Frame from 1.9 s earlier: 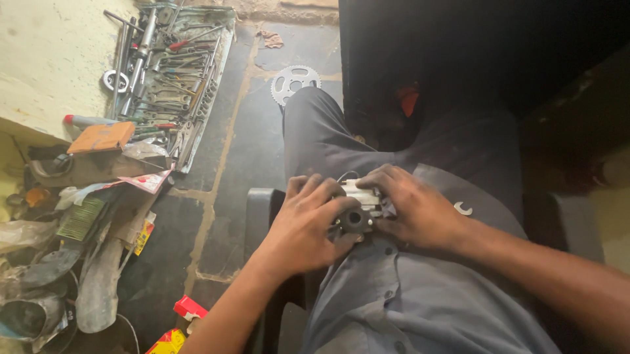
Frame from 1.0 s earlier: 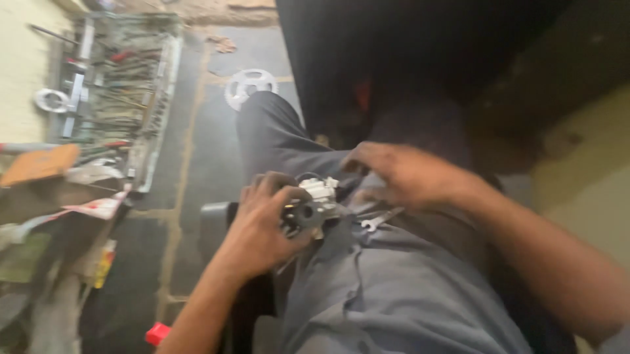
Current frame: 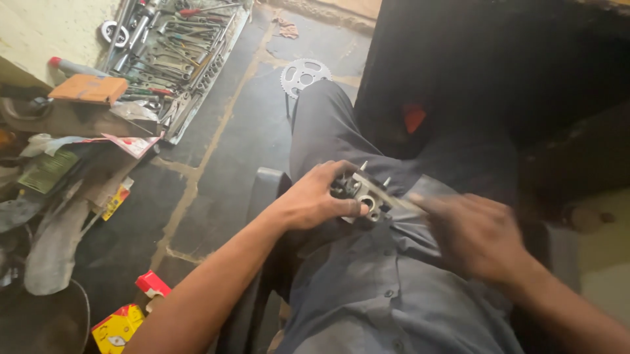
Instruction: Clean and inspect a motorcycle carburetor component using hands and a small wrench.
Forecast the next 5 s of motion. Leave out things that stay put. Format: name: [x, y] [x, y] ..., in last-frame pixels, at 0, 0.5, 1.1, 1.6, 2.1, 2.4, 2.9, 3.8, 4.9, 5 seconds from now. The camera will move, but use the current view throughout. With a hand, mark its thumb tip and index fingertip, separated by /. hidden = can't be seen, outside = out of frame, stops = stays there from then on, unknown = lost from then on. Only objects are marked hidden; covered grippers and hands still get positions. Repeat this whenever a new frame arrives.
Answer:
silver carburetor body: [363, 198] [364, 195] [367, 194] [378, 211] [372, 213] [372, 214] [371, 203] [371, 205] [366, 201] [367, 200]
small open-ended wrench: [402, 204] [410, 191] [410, 174] [418, 222] [418, 222] [418, 222] [418, 222] [430, 237] [382, 188] [382, 187]
black and green flange spacer ring: [374, 187] [375, 182] [379, 182] [396, 213] [391, 215] [392, 216] [388, 205] [380, 190] [366, 182] [367, 182]
left hand: [364, 207]/[358, 173] [367, 208]/[357, 170] [367, 217]/[362, 169] [366, 241]/[390, 169] [376, 245]/[381, 183] [374, 249]/[385, 188] [372, 239]/[387, 180] [380, 237]/[365, 169] [382, 224]/[347, 160] [382, 221]/[347, 158]
right hand: [435, 218]/[430, 202] [427, 214]/[423, 195] [435, 208]/[429, 181] [398, 240]/[392, 195] [388, 238]/[392, 210] [387, 242]/[390, 213] [396, 229]/[396, 190] [409, 220]/[408, 195] [384, 191]/[387, 186] [384, 189]/[388, 184]

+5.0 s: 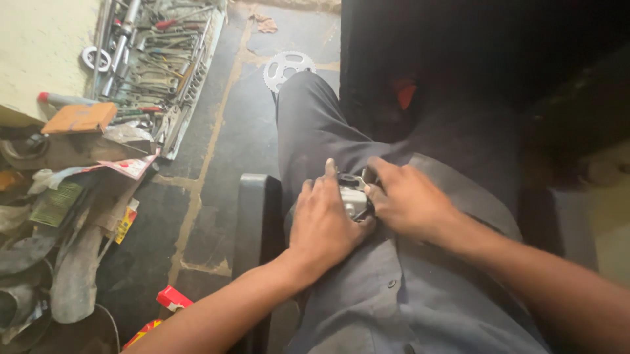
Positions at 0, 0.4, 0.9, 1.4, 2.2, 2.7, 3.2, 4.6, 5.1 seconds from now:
silver carburetor body: [352, 200] [352, 195] [359, 205] [366, 216] [371, 222] [373, 224] [371, 223] [362, 207] [363, 210]
small open-ended wrench: [364, 185] [363, 179] [407, 163] [404, 208] stops
black and green flange spacer ring: [349, 181] [348, 174] [366, 183] [381, 200] [385, 204] [391, 204] [390, 205] [382, 193] [386, 197]
left hand: [370, 218]/[326, 160] [370, 202]/[322, 151] [369, 229]/[334, 148] [364, 247]/[371, 152] [368, 247]/[368, 161] [365, 247]/[374, 164] [361, 241]/[371, 171] [359, 239]/[356, 176] [353, 247]/[355, 184]
right hand: [366, 186]/[371, 180] [369, 183]/[372, 175] [407, 178]/[406, 163] [391, 234]/[381, 181] [380, 219]/[378, 191] [385, 221]/[388, 189] [383, 219]/[387, 188] [390, 223]/[360, 165] [397, 217]/[381, 177]

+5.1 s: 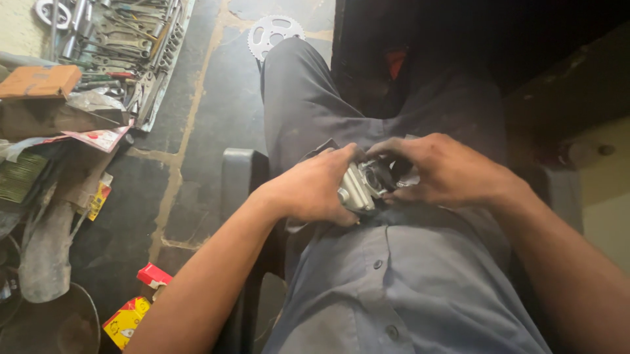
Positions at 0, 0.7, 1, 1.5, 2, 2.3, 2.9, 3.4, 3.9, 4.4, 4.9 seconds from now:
silver carburetor body: [358, 187] [343, 208] [344, 206] [346, 207] [344, 203] [350, 200] [427, 74] [452, 30] outside outside outside
black and green flange spacer ring: [384, 173] [448, 172] [447, 170] [442, 168] [421, 177] [410, 174] hidden hidden hidden hidden hidden
left hand: [348, 225]/[350, 159] [364, 203]/[359, 182] [353, 205]/[357, 172] [353, 202]/[360, 173] [333, 220]/[364, 156] [338, 218]/[367, 140] [325, 150]/[323, 97] [299, 138]/[294, 128] [297, 190]/[290, 187] [346, 164]/[355, 167] unknown
right hand: [395, 194]/[379, 152] [448, 212]/[404, 138] [444, 211]/[403, 133] [442, 206]/[402, 138] [408, 157]/[390, 171] [384, 185]/[371, 168] [431, 119]/[434, 115] [366, 66]/[376, 63] [341, 131]/[343, 133] [402, 53]/[385, 34] outside

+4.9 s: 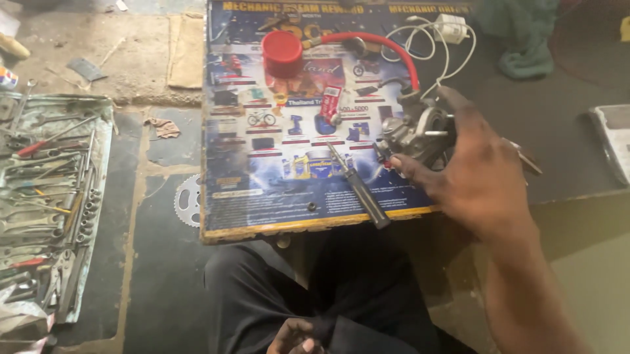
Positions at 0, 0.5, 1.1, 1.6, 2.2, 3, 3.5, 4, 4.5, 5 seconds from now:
silver carburetor body: [415, 136] [357, 301] [294, 344] outside outside outside outside outside outside outside
carburetor cap with bent tube and spring: [407, 97] [342, 249] [271, 305] [284, 318] [261, 337] [246, 353] [253, 353] outside [252, 351] [250, 353]
right hand: [394, 165]/[451, 88] outside/[362, 247] outside/[285, 323] [314, 342]/[287, 345] [301, 329]/outside outside/[274, 332] outside/[278, 334] outside/[282, 332] stops

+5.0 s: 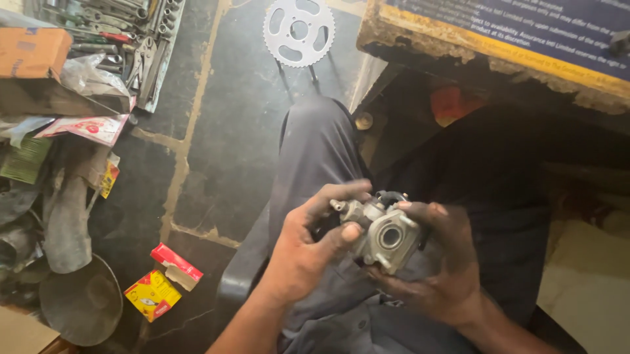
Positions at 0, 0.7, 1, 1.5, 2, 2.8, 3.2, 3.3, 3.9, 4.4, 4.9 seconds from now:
silver carburetor body: [386, 236] [383, 233] [380, 233] [384, 231] [383, 227] [388, 227] [385, 230] [385, 231] [394, 228] [394, 229] [403, 236]
carburetor cap with bent tube and spring: [348, 208] [344, 210] [340, 212] [345, 214] [329, 210] [347, 211] [341, 204] [346, 199] [342, 219] [319, 213] [352, 221]
left hand: [365, 232]/[361, 191] [356, 228]/[337, 163] [356, 204]/[350, 194] [352, 225]/[354, 203] [351, 208]/[343, 189] [353, 225]/[357, 194] [349, 208]/[344, 209] [345, 209]/[347, 209] [354, 222]/[349, 211] [314, 200]/[321, 207] [367, 226]/[370, 217]
right hand: [372, 270]/[409, 208] [380, 266]/[414, 204] [379, 265]/[408, 218] [388, 260]/[407, 204] [387, 260]/[398, 205] [391, 266]/[420, 176] [386, 273]/[417, 182] [387, 274]/[417, 181] [398, 267]/[431, 184] [402, 259]/[426, 198] [401, 268]/[440, 217]

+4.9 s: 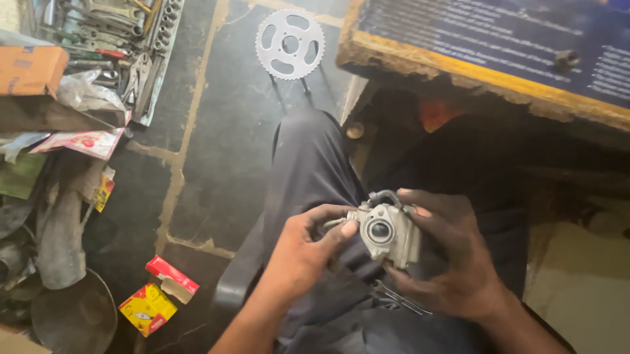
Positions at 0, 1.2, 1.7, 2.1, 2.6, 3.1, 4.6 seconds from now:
silver carburetor body: [387, 232] outside hidden outside hidden outside [526, 267]
carburetor cap with bent tube and spring: [339, 221] [361, 219] [364, 222] [361, 225] [350, 243] [356, 242] [347, 268]
left hand: [353, 224]/[357, 217] [372, 218]/[387, 222] [382, 229]/[389, 225] [382, 234]/[388, 227] [388, 235]/[373, 254] [367, 220]/[373, 240] [377, 281]/[384, 234]

